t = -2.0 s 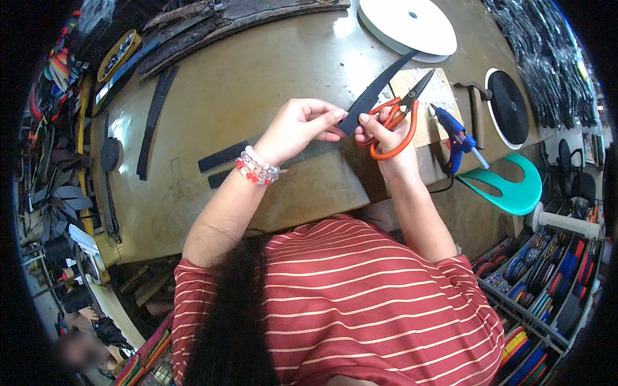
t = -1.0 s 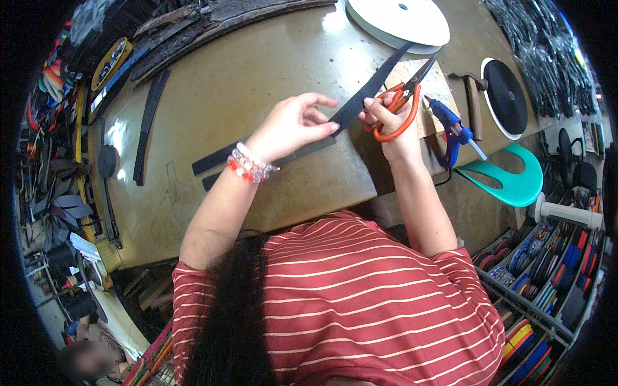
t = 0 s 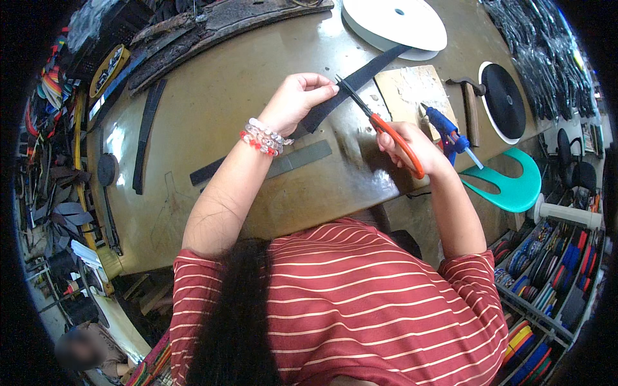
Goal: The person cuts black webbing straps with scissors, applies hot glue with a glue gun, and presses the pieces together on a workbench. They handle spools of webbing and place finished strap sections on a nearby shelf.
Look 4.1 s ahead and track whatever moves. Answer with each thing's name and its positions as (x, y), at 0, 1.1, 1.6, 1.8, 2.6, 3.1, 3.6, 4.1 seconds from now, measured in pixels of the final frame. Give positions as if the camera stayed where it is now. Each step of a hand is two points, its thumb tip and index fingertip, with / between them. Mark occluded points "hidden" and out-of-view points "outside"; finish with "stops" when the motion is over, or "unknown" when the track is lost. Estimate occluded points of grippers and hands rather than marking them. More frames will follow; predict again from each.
orange-handled scissors: (382, 126) (378, 164) stops
large white-sided tape spool: (395, 20) (400, 10) (482, 20) (516, 63) (507, 94) stops
blue hot glue gun: (447, 131) (447, 131) (447, 131) (447, 131) (447, 131) (430, 71) (328, 107) (342, 136)
left hand: (336, 89)/(337, 91) (340, 66)/(331, 61) outside/(398, 2) (415, 23)/(405, 18) (284, 177)/(259, 133) (286, 166)/(262, 125) unknown
right hand: (373, 138)/(373, 141) (388, 26)/(389, 21) (535, 42)/(530, 26) (560, 87)/(558, 75) (453, 179)/(465, 171) (420, 95)/(439, 89) (323, 130)/(346, 111) (340, 158)/(359, 141)

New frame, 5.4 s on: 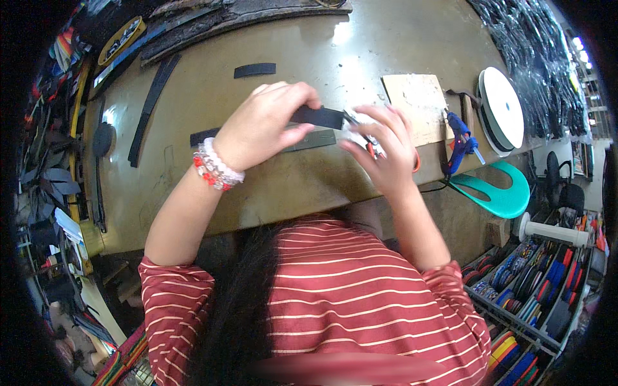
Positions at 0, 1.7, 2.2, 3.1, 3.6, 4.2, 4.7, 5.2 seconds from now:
olive and black strap: (205, 137) (205, 137) (205, 137) (205, 137) (205, 137) (205, 137) (250, 130) (113, 139)
olive and black strap: (309, 141) (309, 141) (309, 141) (309, 141) (309, 141) (309, 141) (266, 132) hidden
short black velcro piece: (318, 117) (306, 115) (307, 116) (304, 114) (304, 114) (304, 114) (307, 113) (127, 116)
short black velcro piece: (255, 69) (255, 69) (255, 69) (315, 136) (313, 139) (316, 139) hidden hidden
left hand: (301, 121)/(304, 101) (293, 128)/(292, 121) (291, 121)/(289, 112) (281, 148)/(285, 137) (281, 164)/(288, 149) (301, 154)/(299, 141) (270, 139)/(258, 127) (121, 148)/(119, 143)
right hand: (352, 147)/(363, 133) (330, 124)/(326, 114) (327, 119)/(324, 112) (329, 143)/(322, 132) (326, 147)/(320, 137) (337, 146)/(329, 139) (387, 124)/(383, 119) (378, 129)/(376, 125)

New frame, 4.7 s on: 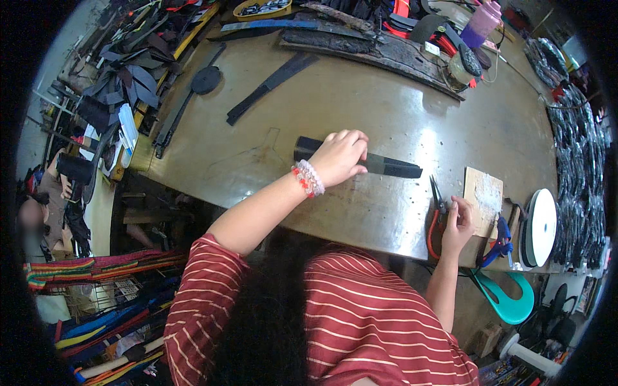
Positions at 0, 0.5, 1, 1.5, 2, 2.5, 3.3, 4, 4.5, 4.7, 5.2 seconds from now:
orange-handled scissors: (437, 218) (437, 215) (437, 214) (516, 155) (500, 152) stops
large white-sided tape spool: (542, 227) (542, 227) (542, 227) (542, 227) (532, 220) (528, 233) (514, 241) (557, 352) hidden hidden hidden
black tape spool on white disc: (526, 235) (526, 235) (526, 235) (512, 232) (504, 230) (499, 236) hidden hidden hidden hidden hidden
olive and black strap: (367, 159) (230, 89) (211, 102) stops
short black velcro piece: (402, 168) (243, 77) hidden hidden hidden hidden hidden hidden hidden hidden hidden
small black webbing roll: (207, 80) (207, 80) (211, 73) (314, 120) (312, 117) (322, 123) hidden hidden hidden hidden hidden
left hand: (362, 173)/(358, 158) (221, 99)/(220, 94) (216, 79)/(209, 60) (304, 126)/(314, 98) (304, 123)/(310, 99) (310, 128)/(316, 99) (516, 220)/(507, 200) (568, 316)/(562, 317) unknown
right hand: (452, 206)/(451, 200) (444, 207)/(444, 203) (431, 231)/(449, 218) (512, 172)/(516, 175) (533, 243)/(527, 250) (528, 254)/(522, 262) (515, 264)/(505, 270) unknown

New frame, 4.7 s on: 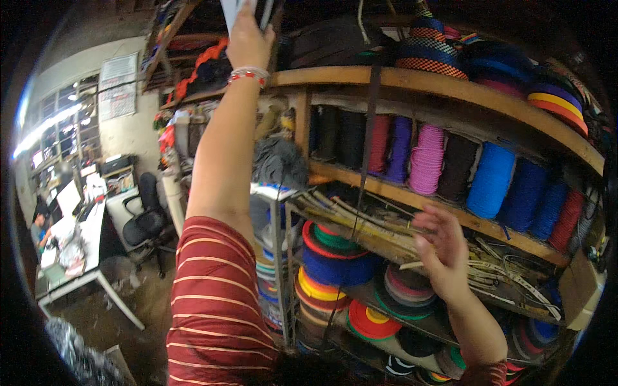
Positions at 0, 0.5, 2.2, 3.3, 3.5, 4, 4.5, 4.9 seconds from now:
left hand: (270, 27)/(242, 4) (316, 9)/outside (273, 25)/(279, 22) (359, 297)/(364, 298) (370, 315)/(374, 315) (446, 303)/(449, 300) unknown
right hand: (416, 243)/(425, 208) (409, 234)/(417, 208) (385, 238)/(389, 221) (320, 343)/(339, 337) outside outside outside unknown

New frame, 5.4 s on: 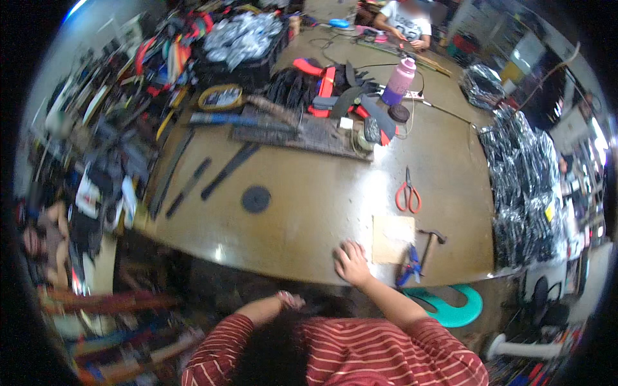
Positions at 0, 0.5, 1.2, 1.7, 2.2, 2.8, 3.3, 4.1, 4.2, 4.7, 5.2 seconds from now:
orange-handled scissors: (408, 193) (408, 193) (408, 193) (408, 193) (409, 192) (423, 192) (435, 192) stops
small black webbing roll: (256, 199) (256, 199) (256, 199) (256, 199) (256, 199) (256, 199) (256, 199) (272, 206) (278, 208) stops
wooden strap-cutting board with ruler: (299, 135) (299, 135) (299, 135) (299, 135) (299, 135) (298, 132) (299, 150) (304, 154) stops
left hand: (298, 314)/(301, 305) (259, 277)/(258, 270) (247, 283)/(254, 273) (138, 299)/(176, 330) (177, 284)/(195, 297) (233, 133)/(231, 130) (234, 151)/(233, 147) (271, 197)/(269, 192) (276, 201)/(276, 197) (277, 206)/(277, 203) (274, 203)/(274, 202)
right hand: (337, 262)/(337, 248) (347, 278)/(347, 262) (326, 301)/(315, 291) outside (409, 194)/(413, 196) (384, 114)/(390, 118) (398, 131)/(409, 131) (288, 202)/(292, 199) (294, 205)/(296, 204) (384, 150)/(386, 147) (345, 146)/(348, 146)

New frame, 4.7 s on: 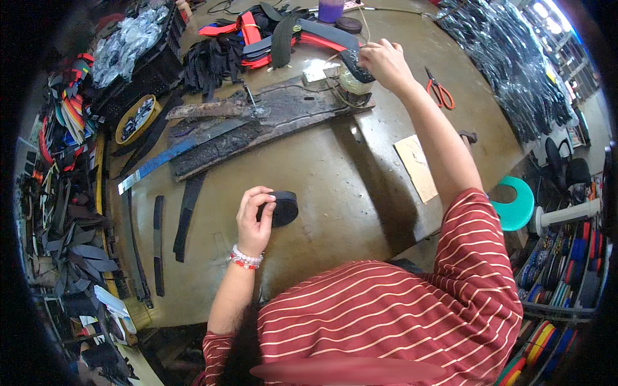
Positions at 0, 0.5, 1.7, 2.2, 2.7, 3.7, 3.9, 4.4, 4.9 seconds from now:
small black webbing roll: (280, 208) (277, 211) (399, 80) stops
cut length of black webbing: hidden hidden hidden hidden hidden (234, 122) (217, 145) (209, 150) (209, 150)
left hand: (272, 203)/(270, 199) (266, 201)/(265, 199) (199, 135)/(195, 139) (199, 138)/(193, 142) (199, 139)/(194, 142) (200, 138)/(194, 143) (188, 162)/(180, 169) (206, 120)/(200, 120) (206, 136)/(202, 138)
right hand: (363, 63)/(364, 60) (311, 84)/(314, 83) (281, 97)/(292, 89) (279, 101)/(293, 103) (277, 102)/(292, 105) (288, 102)/(300, 101) (308, 74)/(313, 85) (247, 104)/(254, 91) (281, 101)/(293, 102)

